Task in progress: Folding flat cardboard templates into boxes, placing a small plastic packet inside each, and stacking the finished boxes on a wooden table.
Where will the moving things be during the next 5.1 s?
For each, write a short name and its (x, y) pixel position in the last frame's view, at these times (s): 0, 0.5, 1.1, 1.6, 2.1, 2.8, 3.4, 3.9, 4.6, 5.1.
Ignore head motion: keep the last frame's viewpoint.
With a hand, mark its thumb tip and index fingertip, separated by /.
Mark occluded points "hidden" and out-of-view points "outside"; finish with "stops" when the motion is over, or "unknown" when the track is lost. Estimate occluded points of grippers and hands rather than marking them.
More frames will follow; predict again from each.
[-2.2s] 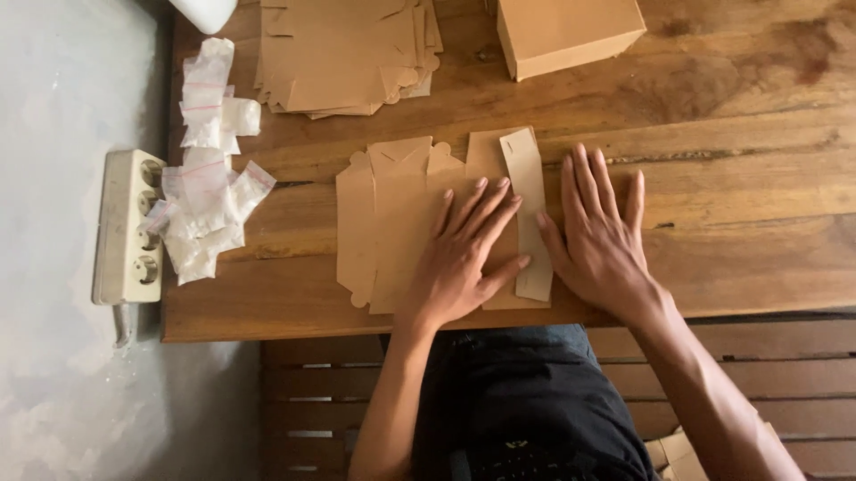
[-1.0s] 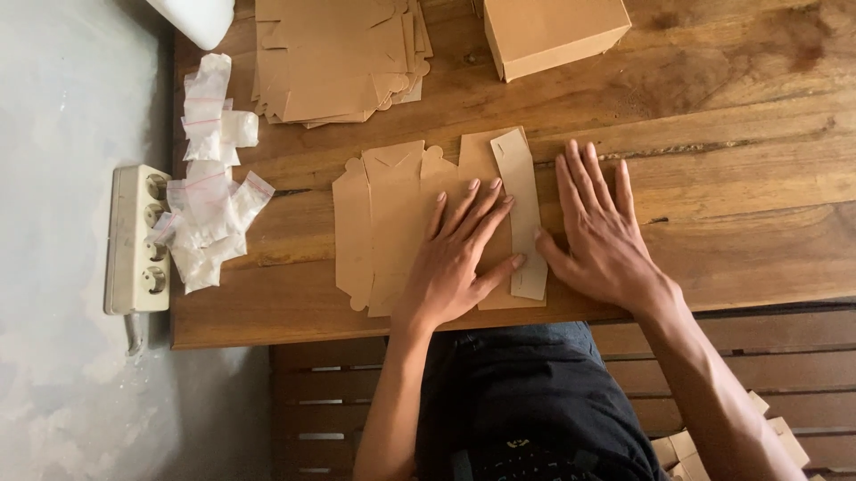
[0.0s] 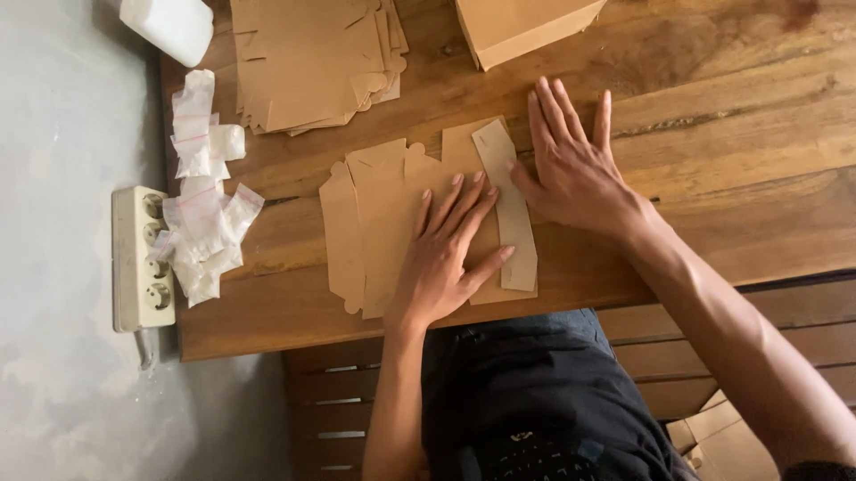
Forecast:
flat die-cut cardboard box template: (431, 219) (430, 219) (424, 219) (430, 218) (440, 237) (440, 175) (432, 172) (430, 179) (412, 176) (412, 176)
folded brown cardboard box: (524, 24) (524, 24) (524, 24) (524, 24) (524, 24) (524, 24) (524, 24) (524, 24) outside (523, 5)
left hand: (511, 251)/(495, 188) (510, 251)/(495, 189) (510, 252)/(494, 189) (440, 253)/(450, 244) (469, 331)/(468, 307) (486, 218)/(444, 159) (470, 245)/(452, 175) (489, 278)/(483, 227) (472, 245)/(478, 216) (463, 98)/(459, 77)
right hand: (511, 162)/(532, 91) (505, 149)/(532, 82) (526, 252)/(544, 179) (524, 157)/(527, 89) (554, 263)/(553, 182) (526, 249)/(526, 211) (516, 271)/(517, 262) (502, 272)/(507, 275) (514, 82)/(513, 1) (528, 68)/outside

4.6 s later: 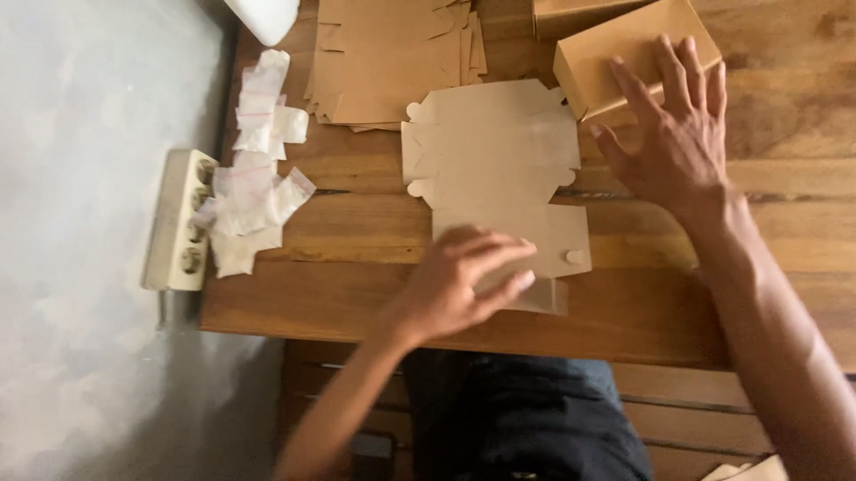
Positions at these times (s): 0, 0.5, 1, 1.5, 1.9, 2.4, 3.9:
folded brown cardboard box: (637, 59) (624, 62) (592, 60) (597, 52) (584, 35) (527, 6) outside
stack of nested cardboard boxes: (582, 11) (582, 11) (582, 11) (582, 11) (582, 11) (582, 11) outside
left hand: (528, 280)/(536, 252) (537, 133)/(537, 113) (550, 49)/(517, 6) outside outside (495, 178)/(493, 136) (490, 25)/outside
right hand: (594, 130)/(612, 56) (606, 119)/(660, 53) (625, 109)/(637, 71) (625, 109)/(629, 69) (593, 93)/(601, 62) (552, 49)/(555, 20) (691, 28)/outside

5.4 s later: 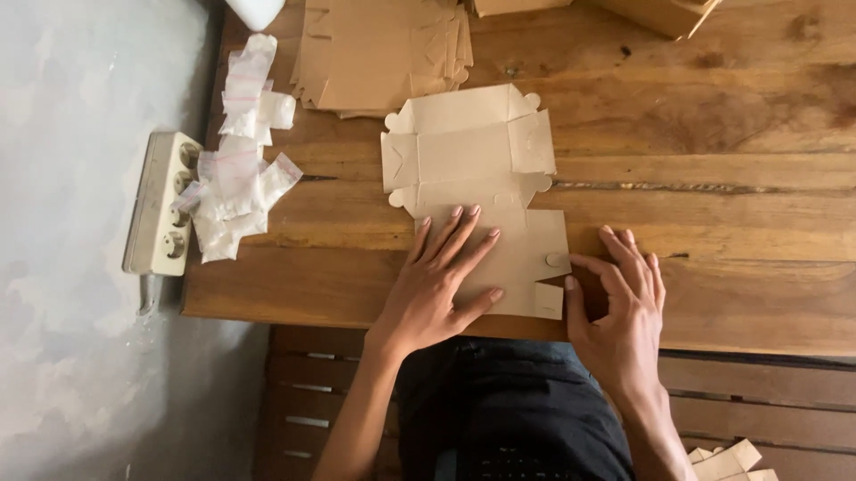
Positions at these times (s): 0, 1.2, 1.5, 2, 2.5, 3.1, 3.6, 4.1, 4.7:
left hand: (502, 294)/(498, 231) (503, 290)/(493, 231) (539, 340)/(520, 285) (534, 344)/(520, 299) (460, 303)/(400, 253) (385, 278)/(423, 245) (512, 338)/(505, 293) (532, 335)/(521, 284) (532, 334)/(521, 283)
right hand: (572, 282)/(572, 260) (513, 291)/(553, 245) (533, 270)/(556, 220) (534, 316)/(558, 266) (529, 289)/(551, 233) (533, 286)/(550, 237) (531, 286)/(550, 236) (539, 310)/(547, 263) (535, 309)/(549, 262)

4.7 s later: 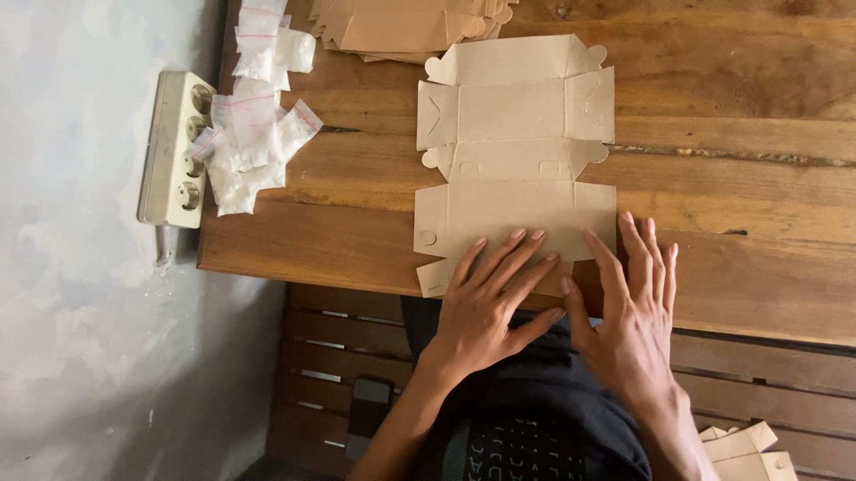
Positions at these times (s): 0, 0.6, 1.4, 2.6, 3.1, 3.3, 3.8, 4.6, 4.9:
flat die-cut cardboard box template: (514, 171) (515, 171) (516, 171) (520, 168) (529, 159) (529, 153) stops
left hand: (562, 308)/(555, 254) (562, 307)/(551, 251) (451, 315)/(423, 278) (453, 281)/(444, 245) (435, 268)/(469, 229) (454, 260)/(465, 224) (443, 248)/(438, 228) (483, 250)/(471, 221) (537, 275)/(505, 228)
right hand: (568, 282)/(588, 233) (563, 280)/(580, 226) (565, 262)/(573, 226) (568, 261)/(562, 231) (598, 287)/(594, 263) (586, 262)/(601, 263) (585, 255)/(609, 249) (570, 252)/(582, 245) (565, 254)/(577, 235)

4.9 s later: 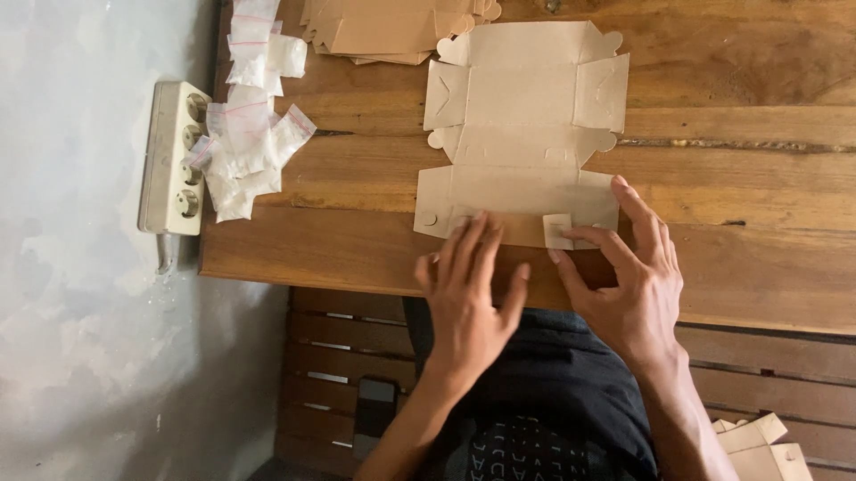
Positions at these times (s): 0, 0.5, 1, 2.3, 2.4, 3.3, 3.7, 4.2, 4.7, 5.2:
flat die-cut cardboard box template: (520, 147) (521, 146) (538, 163) stops
left hand: (531, 271)/(497, 225) (552, 286)/(553, 232) (593, 328)/(571, 259) (572, 317)/(570, 258) (570, 318)/(569, 258) (570, 317)/(566, 256) (577, 336)/(566, 259) (473, 257)/(464, 210) (466, 225)/(452, 185) (463, 250)/(443, 210)
right hand: (559, 249)/(570, 230) (581, 249)/(563, 234) (595, 276)/(629, 240) (589, 266)/(660, 205) (592, 250)/(659, 187) (582, 275)/(642, 210) (578, 241)/(644, 178) (524, 280)/(487, 240) (502, 275)/(479, 245) (503, 274)/(484, 245)

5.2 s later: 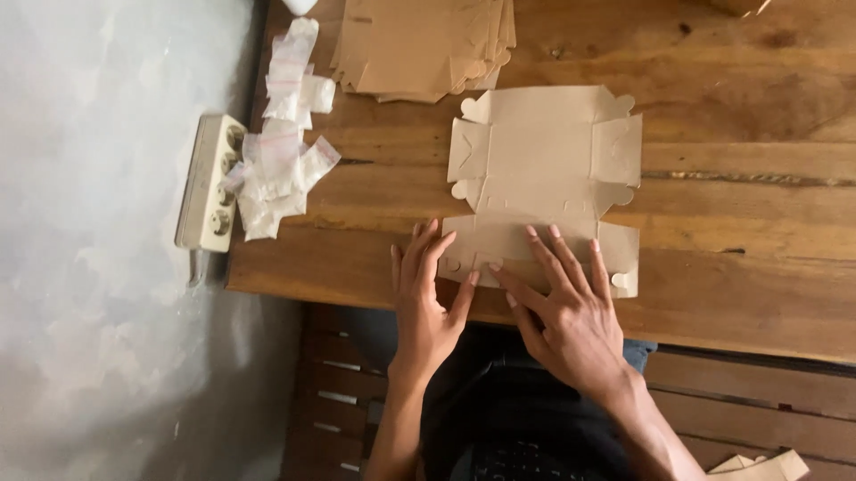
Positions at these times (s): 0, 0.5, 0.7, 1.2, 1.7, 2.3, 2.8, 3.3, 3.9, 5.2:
left hand: (473, 273)/(455, 235) (478, 250)/(452, 209) (480, 247)/(453, 205) (485, 286)/(483, 273) (482, 302)/(490, 311) (595, 297)/(575, 217) (586, 284)/(592, 228) (580, 282)/(588, 229) (582, 281)/(586, 234) (579, 283)/(578, 223)
right hand: (510, 296)/(493, 269) (511, 295)/(492, 268) (510, 295)/(492, 266) (568, 295)/(586, 241) (640, 317)/(618, 320) (645, 280)/(644, 253) (598, 284)/(592, 268) (590, 267)/(652, 213) (596, 193)/(668, 136) (588, 213)/(647, 150)

